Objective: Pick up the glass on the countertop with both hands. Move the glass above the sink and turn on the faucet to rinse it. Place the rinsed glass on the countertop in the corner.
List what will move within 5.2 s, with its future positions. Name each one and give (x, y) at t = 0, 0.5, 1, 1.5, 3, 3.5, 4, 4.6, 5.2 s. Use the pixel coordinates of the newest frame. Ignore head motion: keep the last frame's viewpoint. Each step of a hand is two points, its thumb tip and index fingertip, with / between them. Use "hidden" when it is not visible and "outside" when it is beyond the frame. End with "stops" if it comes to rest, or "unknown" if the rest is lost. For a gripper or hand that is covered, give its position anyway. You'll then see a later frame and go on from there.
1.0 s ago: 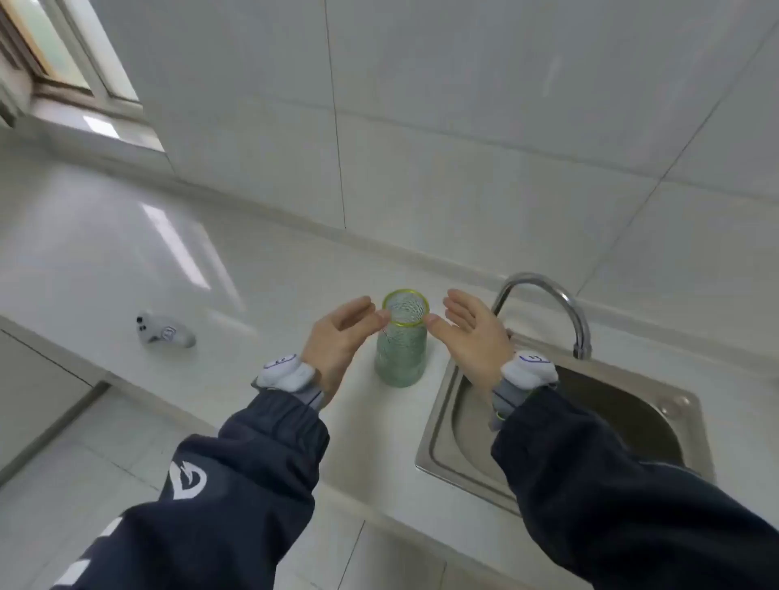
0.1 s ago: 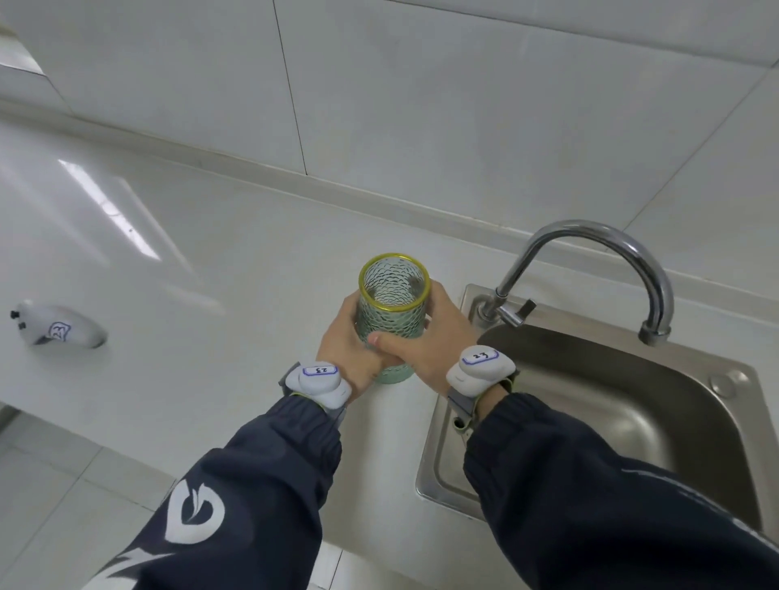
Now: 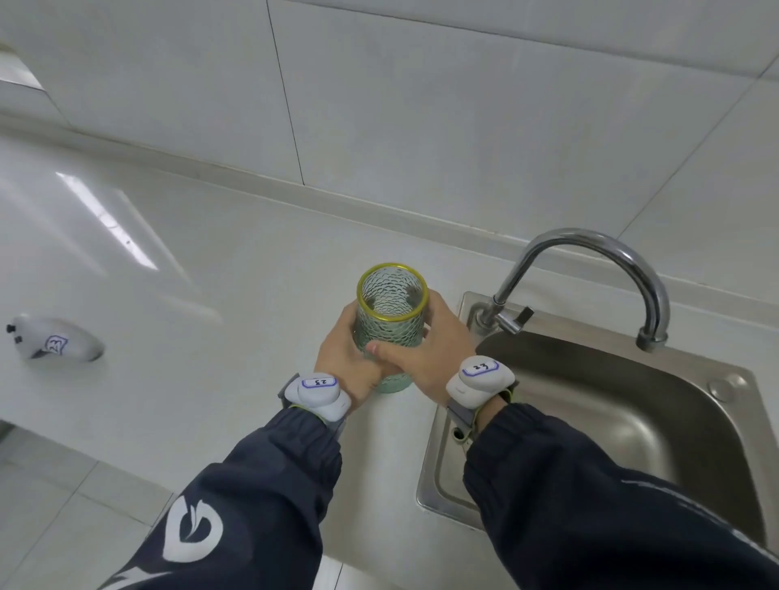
green textured glass with gold rim: (391, 327) (435, 300) (572, 389) (617, 452) (580, 408) (579, 410) (635, 429) outside outside
left hand: (406, 361)/(380, 304) (446, 348)/(421, 272) (583, 440)/(566, 347) (644, 513)/(625, 399) (602, 409)/(587, 410) (607, 404)/(606, 411) (665, 408)/(644, 377) outside outside
right hand: (368, 350)/(396, 296) (407, 320)/(443, 259) (551, 398)/(574, 350) (612, 452)/(605, 424) (654, 435)/(567, 419) (641, 428)/(563, 420) (684, 434)/(628, 421) outside outside

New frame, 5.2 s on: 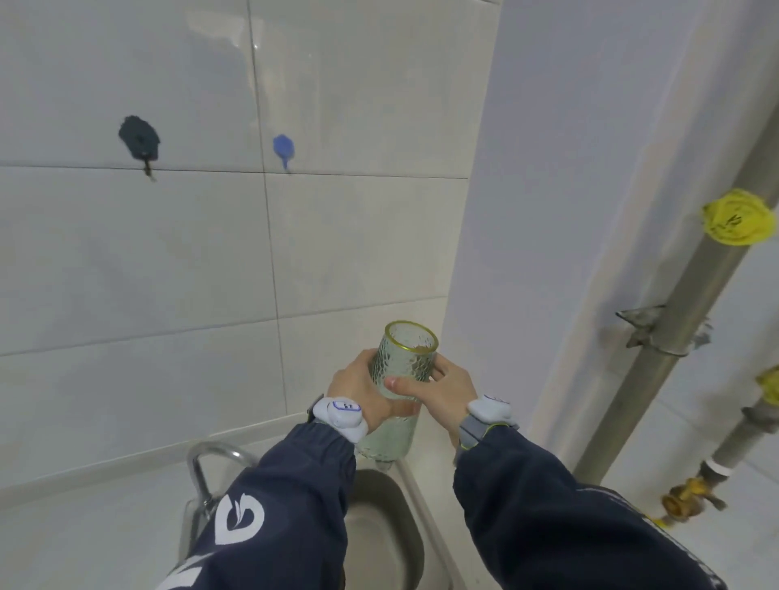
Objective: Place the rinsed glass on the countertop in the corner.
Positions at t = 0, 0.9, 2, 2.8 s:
green textured glass with gold rim: (398, 391) (426, 379) stops
left hand: (426, 409)/(393, 358) (426, 391)/(418, 368) (425, 389)/(420, 367) (426, 399)/(406, 374)
right hand: (386, 385)/(399, 360) (419, 385)/(424, 365) (421, 387)/(427, 367) (422, 390)/(434, 368)

